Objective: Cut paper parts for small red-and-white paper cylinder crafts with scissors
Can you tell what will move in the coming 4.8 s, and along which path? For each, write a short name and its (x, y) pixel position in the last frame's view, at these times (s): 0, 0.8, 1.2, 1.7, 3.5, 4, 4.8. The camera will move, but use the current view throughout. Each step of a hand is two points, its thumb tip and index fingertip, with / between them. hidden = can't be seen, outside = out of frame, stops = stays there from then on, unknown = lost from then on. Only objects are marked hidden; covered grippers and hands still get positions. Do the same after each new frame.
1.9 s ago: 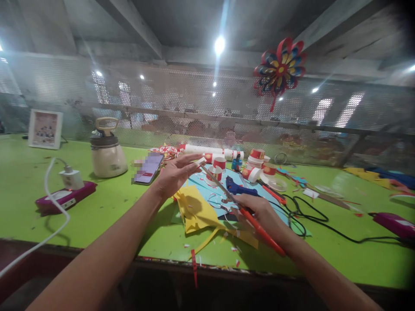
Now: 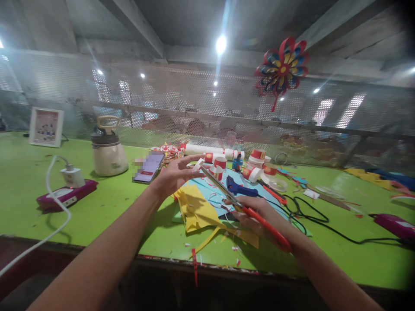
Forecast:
small white paper cup base: (199, 164) (196, 167) (196, 168) (195, 170) stops
left hand: (200, 173)/(206, 157) (192, 159)/(200, 166) (192, 160)/(199, 166) (192, 162)/(198, 167) stops
right hand: (235, 214)/(240, 220) (239, 219)/(239, 225) (241, 220)/(248, 231) (238, 218)/(237, 225) (238, 217)/(228, 217) (238, 217)/(232, 224) (237, 215)/(245, 230)

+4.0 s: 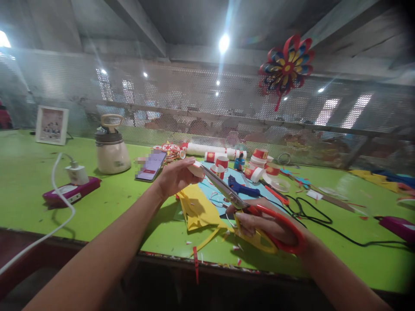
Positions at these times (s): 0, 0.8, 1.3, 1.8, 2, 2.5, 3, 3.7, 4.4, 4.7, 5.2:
small white paper cup base: (196, 169) (197, 171) (197, 171) (196, 172) (197, 172) (197, 172) (195, 167) (199, 160) (201, 163) stops
left hand: (194, 161)/(198, 166) (195, 163)/(198, 167) (194, 162)/(199, 167) (195, 162)/(199, 167) (195, 163)/(198, 167) (195, 162)/(199, 168) (194, 160)/(201, 166) (197, 166)/(204, 151) (198, 169)/(207, 156) stops
right hand: (239, 217)/(233, 223) (238, 214)/(247, 230) (240, 216)/(228, 216) (239, 214)/(228, 217) (239, 214)/(228, 217) (239, 214)/(235, 223) (237, 224)/(230, 220) (239, 212)/(241, 216) (240, 215)/(236, 217) stops

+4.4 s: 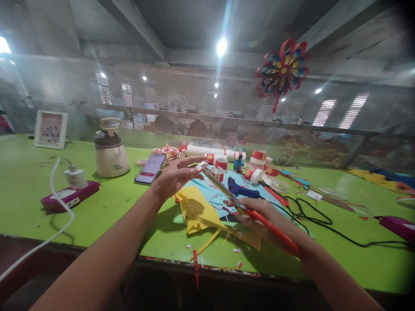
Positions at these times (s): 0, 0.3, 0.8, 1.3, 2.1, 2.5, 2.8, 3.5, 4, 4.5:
red and yellow handled scissors: (245, 212) (246, 212) (246, 212) (246, 213) (248, 209) (246, 206) (247, 205) (247, 206) (237, 210) (236, 209)
small white paper cup base: (200, 166) (201, 166) (201, 166) (201, 167) (197, 168) (197, 166) (199, 163) (197, 159) (195, 159) (197, 163)
left hand: (198, 171)/(206, 159) (199, 172)/(207, 160) (199, 172)/(206, 160) (198, 173)/(206, 161) (195, 170)/(203, 158) (198, 171)/(201, 157) (202, 173)/(205, 155) (202, 169)/(202, 151) (202, 167)/(200, 150) (204, 169)/(199, 157)
right hand: (239, 217)/(236, 219) (239, 217)/(238, 221) (238, 217)/(237, 221) (236, 216)/(234, 219) (239, 212)/(236, 213) (240, 211)/(235, 210) (240, 207)/(234, 204) (240, 203)/(233, 201) (236, 214)/(226, 202) (237, 211)/(229, 199)

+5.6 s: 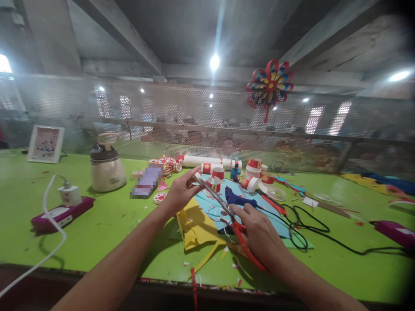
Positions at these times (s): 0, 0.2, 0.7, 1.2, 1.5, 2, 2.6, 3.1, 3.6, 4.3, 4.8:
red and yellow handled scissors: (233, 220) (234, 222) (235, 221) (235, 221) (234, 221) (233, 221) (235, 221) (237, 220) (240, 215) (238, 208) (238, 190)
left hand: (204, 187)/(202, 166) (204, 187)/(202, 166) (203, 188)/(203, 169) (204, 188)/(204, 168) (205, 186)/(203, 167) (206, 186)/(204, 167) (205, 187)/(203, 169) (204, 183)/(194, 172) (202, 180)/(198, 162) (200, 182)/(201, 166) (208, 190)/(206, 166)
right hand: (238, 224)/(228, 208) (239, 224)/(229, 207) (238, 221)/(230, 207) (238, 222)/(229, 208) (240, 227)/(228, 209) (238, 222)/(229, 206) (239, 223)/(230, 208) (238, 220)/(228, 211) (237, 214)/(233, 205) (238, 213)/(232, 203) (228, 192)/(229, 202)

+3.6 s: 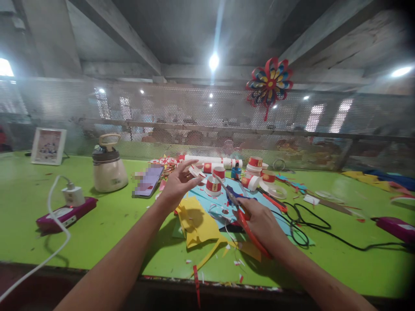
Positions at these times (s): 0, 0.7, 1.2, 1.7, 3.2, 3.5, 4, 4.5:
red and yellow handled scissors: (241, 213) (239, 207) (239, 188) (225, 194) (227, 190) (236, 193) (224, 221) (223, 220)
small white paper cup base: (195, 173) (198, 175) (203, 178) (217, 191) (216, 187) (197, 175) stops
left hand: (203, 179)/(198, 162) (201, 181)/(202, 165) (209, 188)/(206, 165) (218, 205)/(222, 184) (210, 187)/(218, 177) (193, 173)/(200, 165) (188, 171)/(197, 163) (191, 173)/(201, 165)
right hand: (238, 213)/(233, 204) (238, 211)/(233, 201) (228, 191)/(230, 201) (210, 190)/(207, 187) (225, 192)/(221, 181) (227, 199)/(225, 193) (215, 224)/(219, 226) (215, 222)/(218, 222)

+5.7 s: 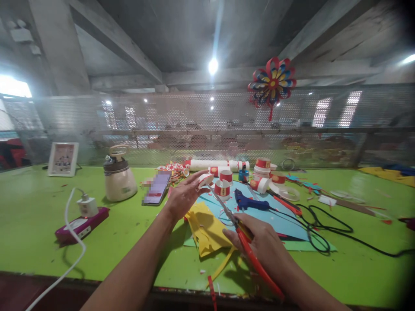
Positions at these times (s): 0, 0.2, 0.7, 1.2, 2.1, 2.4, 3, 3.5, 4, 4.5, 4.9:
red and yellow handled scissors: (237, 226) (237, 225) (237, 226) (240, 226) (244, 227) (248, 227) (250, 227) (248, 224) stops
right hand: (228, 229)/(230, 229) (228, 229)/(231, 229) (227, 228)/(230, 227) (230, 227)/(231, 227) (238, 233)/(231, 231) (244, 235)/(245, 248) (247, 229)/(234, 235) (247, 230)/(235, 233) (248, 224)/(234, 232) stops

